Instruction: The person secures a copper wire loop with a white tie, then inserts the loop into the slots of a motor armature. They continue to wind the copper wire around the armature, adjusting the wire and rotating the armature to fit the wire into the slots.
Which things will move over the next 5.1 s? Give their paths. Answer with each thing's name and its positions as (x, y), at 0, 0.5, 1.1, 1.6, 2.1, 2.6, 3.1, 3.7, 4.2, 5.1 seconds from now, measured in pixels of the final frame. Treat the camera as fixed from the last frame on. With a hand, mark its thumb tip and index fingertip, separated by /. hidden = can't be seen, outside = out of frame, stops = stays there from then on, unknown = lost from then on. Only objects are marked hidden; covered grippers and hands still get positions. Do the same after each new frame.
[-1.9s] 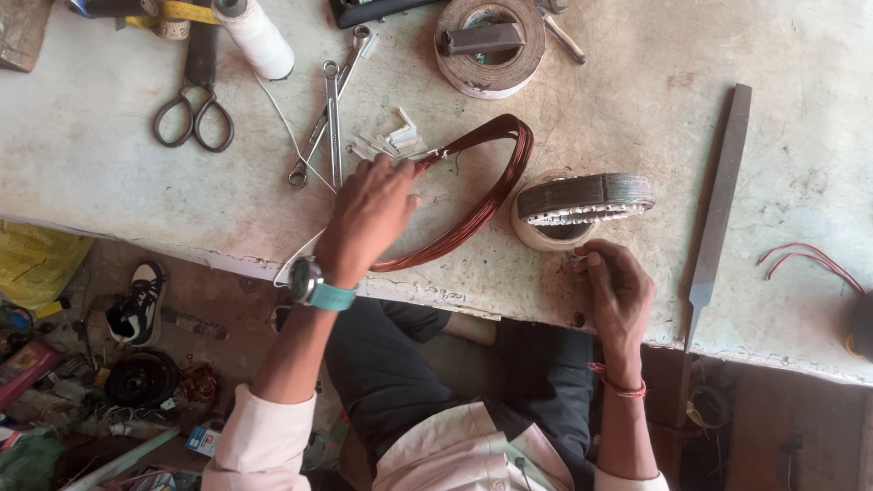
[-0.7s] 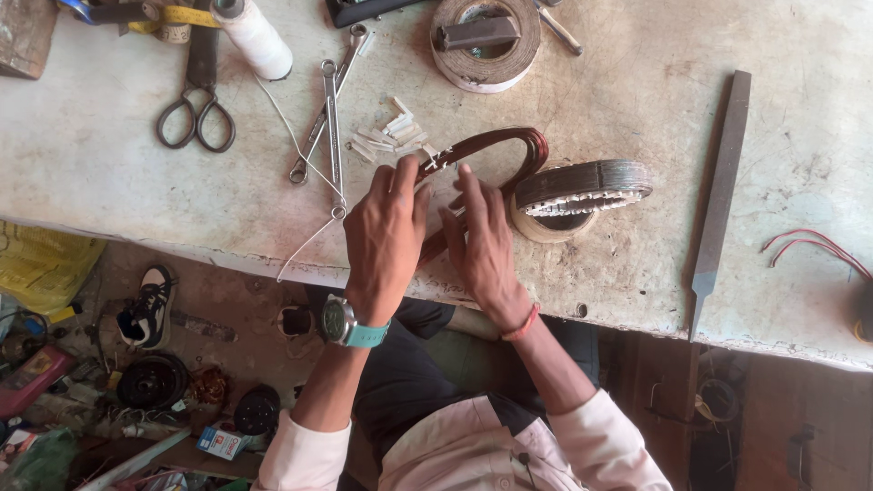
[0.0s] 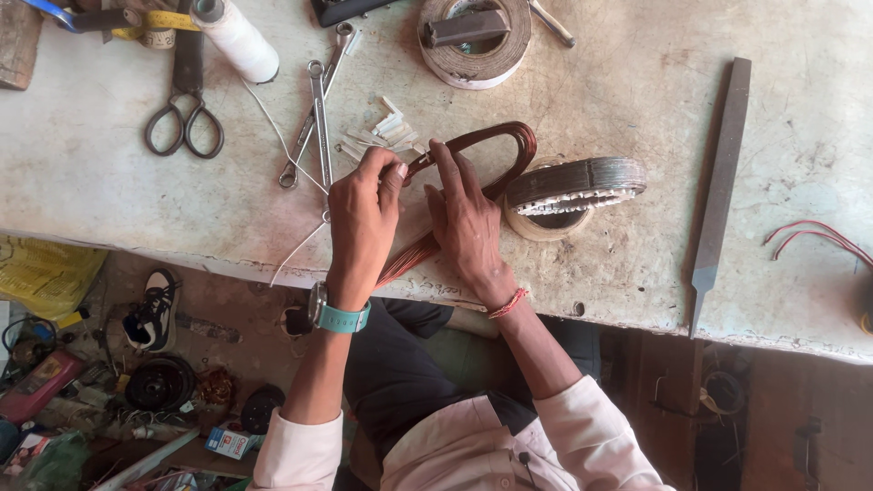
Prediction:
left hand: (404, 160)/(398, 166) (399, 172)/(395, 165) (422, 177)/(409, 144) (415, 158)/(426, 157) (434, 218)/(432, 198) (411, 160)/(429, 145) (402, 142)/(394, 148) (420, 178)/(430, 144) (403, 155)/(412, 154) (386, 159)/(381, 146)
right hand: (430, 189)/(438, 134) (429, 188)/(438, 136) (427, 188)/(437, 132) (428, 192)/(439, 135) (439, 211)/(444, 134) (436, 196)/(444, 135) (438, 196)/(443, 135) stops

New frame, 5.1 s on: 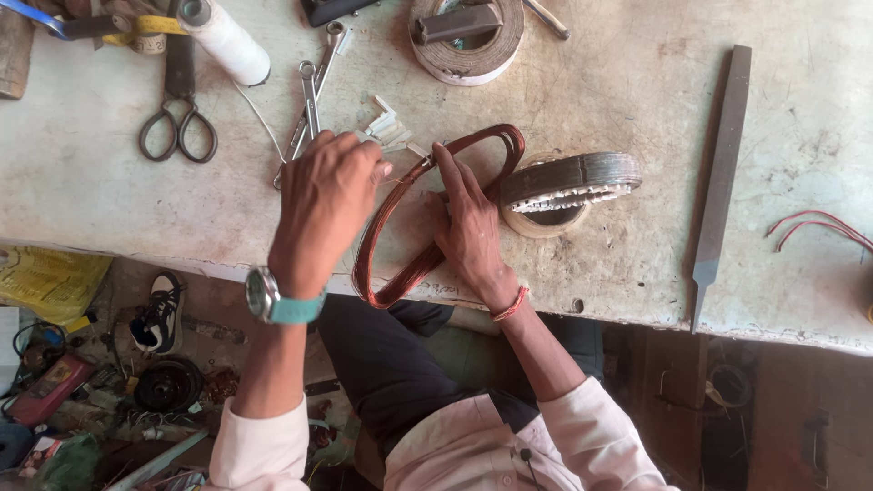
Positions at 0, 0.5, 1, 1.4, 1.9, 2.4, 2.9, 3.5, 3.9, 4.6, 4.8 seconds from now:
left hand: (381, 159)/(376, 145) (368, 145)/(375, 160) (423, 232)/(427, 205) (410, 187)/(416, 142) (405, 171)/(416, 169) (450, 206)/(441, 200) (448, 289)/(466, 249) (350, 186)/(360, 157) (411, 183)/(424, 163) (390, 159)/(384, 168) (466, 249)/(468, 222)

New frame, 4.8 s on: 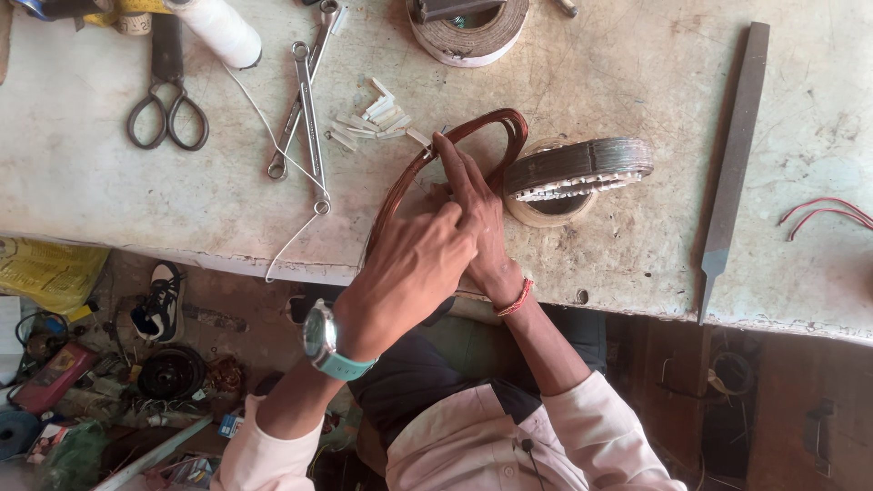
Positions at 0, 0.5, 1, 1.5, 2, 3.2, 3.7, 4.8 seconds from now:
left hand: (467, 238)/(470, 211) (401, 175)/(411, 130) (393, 149)/(405, 143) (448, 210)/(453, 210) (350, 142)/(359, 120) (445, 180)/(446, 174) (368, 160)/(378, 126) (421, 171)/(432, 167)
right hand: (427, 203)/(442, 135) (439, 189)/(441, 134) (437, 192)/(440, 133) (437, 193)/(443, 133) (442, 184)/(440, 133) (436, 195)/(437, 138) (444, 191)/(441, 132) (447, 191)/(443, 134)

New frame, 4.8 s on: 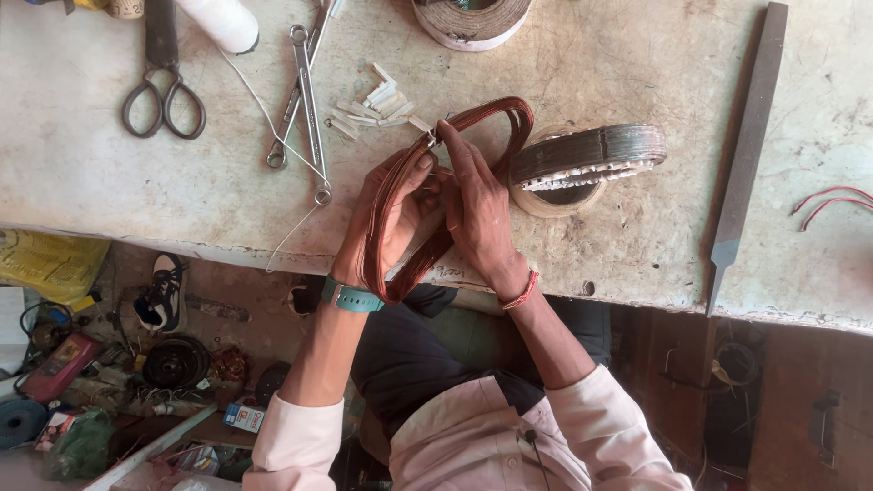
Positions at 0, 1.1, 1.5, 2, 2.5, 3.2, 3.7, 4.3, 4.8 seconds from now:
left hand: (423, 159)/(435, 156) (429, 184)/(432, 177) (456, 200)/(454, 165) (371, 181)/(381, 154) (399, 191)/(433, 167) (417, 191)/(445, 157) (380, 155)/(395, 105) (306, 69)/(286, 33) (305, 127)/(287, 77)

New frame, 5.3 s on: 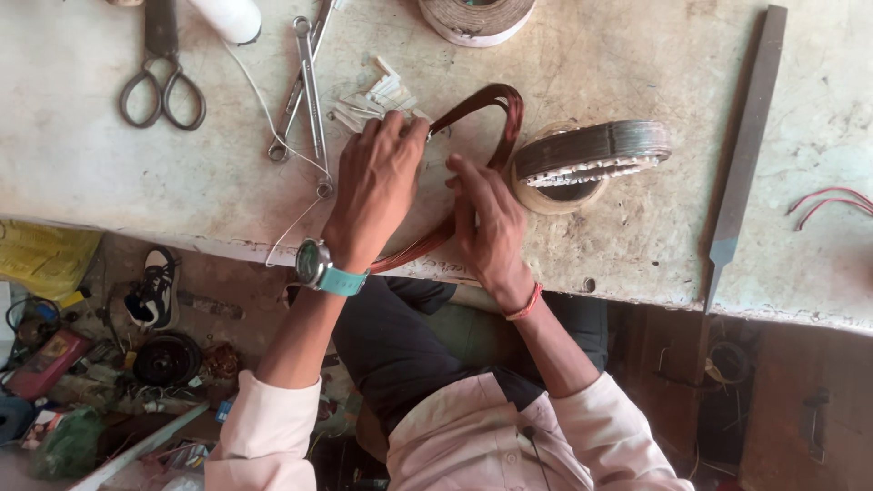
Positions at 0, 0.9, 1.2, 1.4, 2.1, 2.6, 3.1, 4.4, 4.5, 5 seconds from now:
thick copper wire coil bundle: (436, 181) (435, 179) (400, 139) (389, 131) stops
thin copper wire loop with white tie: hidden hidden hidden hidden (406, 170) (487, 248) (533, 304) (558, 301) (557, 300) (577, 311)
left hand: (407, 150)/(418, 117) (408, 133)/(423, 106) (382, 77)/(397, 45) (375, 66)/(378, 46) (343, 125)/(349, 122) (434, 209)/(438, 196) (468, 257)/(485, 241) (363, 152)/(371, 58) (346, 126)/(351, 33) (396, 209)/(420, 187)
right hand: (465, 189)/(458, 152) (448, 231)/(452, 194) (447, 230)/(453, 190) (446, 230)/(452, 192) (452, 229)/(466, 184) (556, 276)/(523, 267) (647, 328)/(612, 347) (669, 302)/(641, 326) (666, 300)/(639, 324) (681, 306)/(663, 332)

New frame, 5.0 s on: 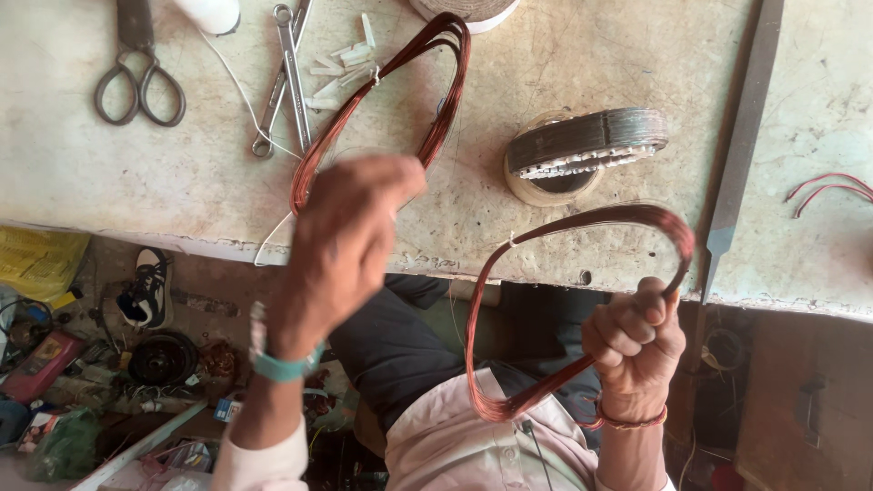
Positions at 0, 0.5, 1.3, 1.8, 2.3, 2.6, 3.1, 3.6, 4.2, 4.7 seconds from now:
thin copper wire loop with white tie: (573, 303) (600, 302) (568, 298) (553, 287) (524, 267) (507, 273) (495, 260) (459, 250) (462, 241) (460, 256)
left hand: (387, 204)/(410, 182) (460, 318)/(476, 320) (460, 252)/(446, 218) (467, 273)/(480, 288) (464, 250)/(460, 270) (415, 255)/(418, 278) (397, 243)/(391, 266) (341, 276)/(382, 261) (370, 230)/(377, 210) (507, 268)/(530, 227)
right hand: (678, 296)/(660, 323) (705, 296)/(687, 329) (668, 288)/(649, 313) (676, 302)/(617, 313) (656, 276)/(595, 237) (585, 275)/(574, 252) (579, 246)/(574, 232) (560, 224)/(549, 218) (567, 222)/(555, 215) (566, 227)/(552, 223)

